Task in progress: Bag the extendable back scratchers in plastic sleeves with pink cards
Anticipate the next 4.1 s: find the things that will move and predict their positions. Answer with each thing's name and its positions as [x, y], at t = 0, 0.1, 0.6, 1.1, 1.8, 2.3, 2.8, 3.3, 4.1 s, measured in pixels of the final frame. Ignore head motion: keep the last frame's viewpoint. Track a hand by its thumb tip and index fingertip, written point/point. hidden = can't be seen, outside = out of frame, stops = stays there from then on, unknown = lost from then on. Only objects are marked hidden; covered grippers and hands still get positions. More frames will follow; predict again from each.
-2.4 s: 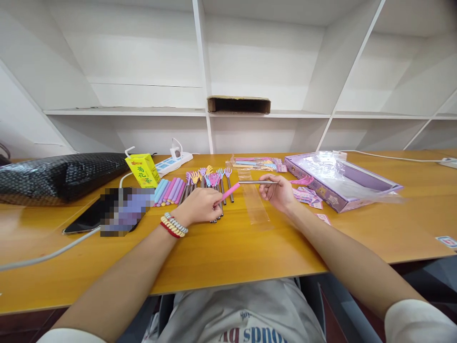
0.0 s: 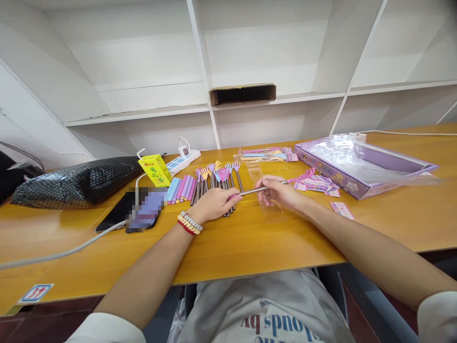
telescopic metal back scratcher with pink claw: [270, 187] [270, 186] [250, 183] [256, 190] [256, 186] [256, 194] [254, 200] [262, 199] [262, 200]
pink handle grip: [231, 197] [232, 197] [213, 189] [216, 188] [223, 188] [233, 196] [240, 202] [250, 202] [251, 203]
left hand: [240, 198]/[239, 200] [241, 197]/[238, 201] [224, 190]/[215, 195] [226, 192]/[218, 190] [225, 192]/[220, 194] [237, 201]/[228, 205] [245, 205]/[240, 207] [252, 206]/[247, 208] [259, 205]/[245, 213]
right hand: [263, 182]/[257, 187] [263, 181]/[256, 186] [281, 167]/[277, 175] [269, 190]/[265, 191] [266, 185]/[273, 191] [262, 192]/[276, 200] [253, 196]/[267, 206] [255, 206]/[270, 205] [263, 202]/[265, 201]

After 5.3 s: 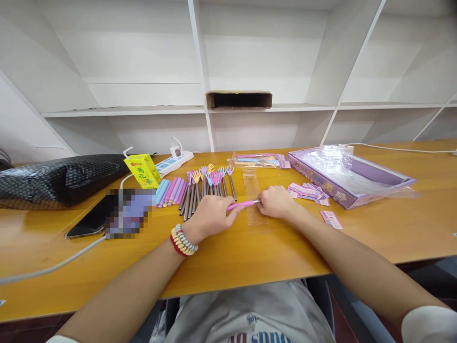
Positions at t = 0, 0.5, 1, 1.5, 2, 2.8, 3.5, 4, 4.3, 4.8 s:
telescopic metal back scratcher with pink claw: [255, 202] [256, 206] [256, 204] [253, 205] [252, 207] [241, 190] [241, 179] [253, 165] [264, 164] [262, 165]
pink handle grip: [239, 205] [241, 210] [240, 208] [237, 207] [239, 210] [225, 191] [216, 185] hidden hidden hidden
left hand: [242, 208]/[231, 211] [245, 213]/[231, 218] [244, 211]/[231, 213] [241, 209]/[226, 212] [246, 210]/[230, 214] [228, 194]/[222, 196] [221, 187]/[221, 187] [194, 178]/[195, 179] [184, 177]/[187, 178] [183, 177]/[184, 177]
right hand: [260, 202]/[265, 203] [260, 206]/[263, 208] [258, 206]/[264, 208] [258, 206]/[263, 208] [258, 209]/[263, 211] [257, 188]/[256, 188] [272, 167]/[274, 167] [327, 144]/[329, 147] [364, 144]/[367, 146] [371, 147]/[369, 148]

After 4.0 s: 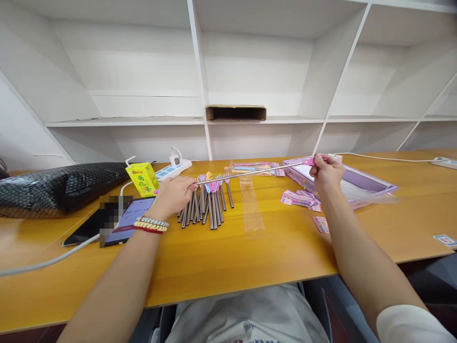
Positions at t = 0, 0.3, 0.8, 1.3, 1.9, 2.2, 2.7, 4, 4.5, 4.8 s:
telescopic metal back scratcher with pink claw: [250, 173] [260, 172] [258, 173] [258, 176] [256, 176] [248, 177] [237, 191] [243, 191] [246, 194] [246, 194]
pink handle grip: hidden hidden hidden [179, 187] hidden hidden hidden [228, 196] [230, 202] [232, 203]
left hand: [194, 185]/[195, 187] [185, 185]/[187, 186] [184, 185]/[184, 185] [187, 186]/[187, 186] [186, 187]/[186, 188] [193, 188]/[191, 191] [211, 196]/[207, 200] [233, 199]/[225, 202] [234, 203]/[232, 209] [236, 205]/[235, 208]
right hand: [317, 155]/[319, 158] [350, 155]/[353, 157] [356, 158]/[355, 158] [347, 159]/[353, 159] [341, 160]/[346, 159] [312, 162]/[314, 161] [266, 178]/[266, 183] [262, 179]/[261, 183] unknown

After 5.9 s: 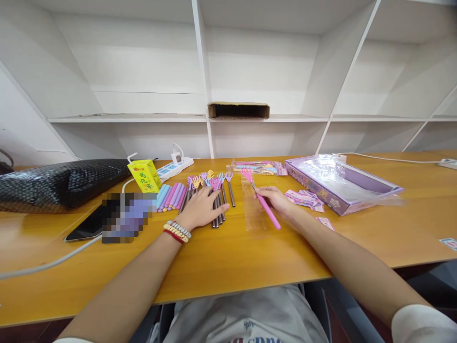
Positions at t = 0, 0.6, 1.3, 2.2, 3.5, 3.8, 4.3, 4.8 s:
pink handle grip: [270, 212] [277, 214] [278, 217] hidden [263, 201] [267, 207] [274, 216] [268, 214]
clear plastic sleeve: [253, 205] [253, 205] [253, 205] [253, 205] [250, 211] [245, 204] [225, 188] [228, 183]
left hand: [226, 206]/[221, 191] [226, 211]/[220, 194] [221, 201]/[219, 197] [240, 225]/[245, 212] [243, 200]/[242, 201] [235, 191]/[236, 195] [213, 178]/[211, 179] [245, 209]/[241, 193]
right hand: [255, 190]/[256, 199] [263, 194]/[265, 202] [258, 195]/[264, 205] [252, 198]/[263, 201] [251, 212]/[261, 203] [248, 218]/[252, 206] [254, 216]/[260, 201] [248, 213]/[258, 200]

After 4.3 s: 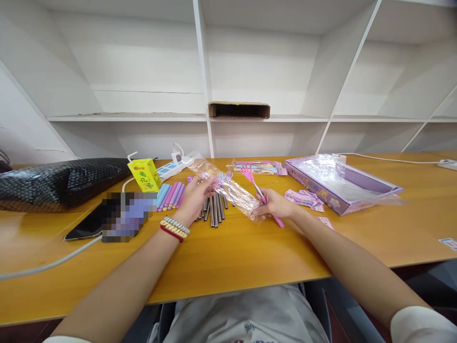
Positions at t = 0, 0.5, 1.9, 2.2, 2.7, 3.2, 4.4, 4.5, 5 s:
telescopic metal back scratcher with pink claw: [260, 193] [260, 193] [254, 201] [253, 200] [253, 200] [251, 199] [231, 188] [227, 188] [221, 188]
pink handle grip: [274, 215] [268, 214] [282, 220] [280, 221] hidden hidden [249, 196] [245, 198] [239, 199]
clear plastic sleeve: [226, 188] [229, 182] [202, 185] [202, 184] [207, 184] [205, 184] [201, 178] [205, 178] [207, 181]
left hand: [214, 177]/[212, 179] [246, 209]/[242, 193] [226, 187]/[225, 189] [227, 187]/[228, 189] [230, 190]/[231, 192] [227, 187]/[231, 190] [208, 173]/[214, 179] [217, 177]/[223, 181] [226, 186]/[228, 187]
right hand: [255, 216]/[261, 201] [249, 212]/[259, 199] [254, 207]/[260, 210] [253, 207]/[259, 210] [252, 205]/[258, 209] [252, 204]/[260, 208] [252, 205]/[263, 209] [249, 207]/[261, 211] [244, 211]/[244, 207]

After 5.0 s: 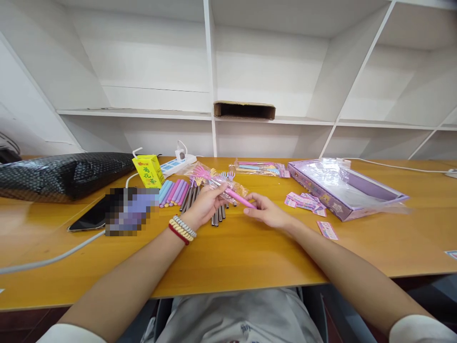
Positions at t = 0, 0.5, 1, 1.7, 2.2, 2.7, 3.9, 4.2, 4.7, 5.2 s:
pink handle grip: [241, 199] [249, 209] [240, 205] [242, 203] [240, 201] [240, 206] [238, 209] [226, 200] [232, 201] [233, 196]
clear plastic sleeve: [209, 180] [219, 185] [216, 184] [226, 191] [226, 191] [228, 192] [230, 190] [223, 190] [219, 178] [219, 176]
left hand: [228, 185]/[230, 186] [235, 191]/[236, 194] [229, 187]/[230, 190] [249, 212]/[253, 217] [247, 206]/[241, 193] [234, 190]/[232, 187] [240, 195]/[237, 195] [228, 186]/[228, 185] [235, 190]/[232, 188] [246, 209]/[236, 188]
right hand: [245, 211]/[246, 207] [252, 227]/[247, 210] [251, 223]/[249, 202] [248, 224]/[240, 204] [247, 220]/[240, 202] [246, 228]/[239, 196] [244, 230]/[239, 199] [248, 242]/[234, 204] [246, 213]/[243, 213] [247, 203]/[248, 208]

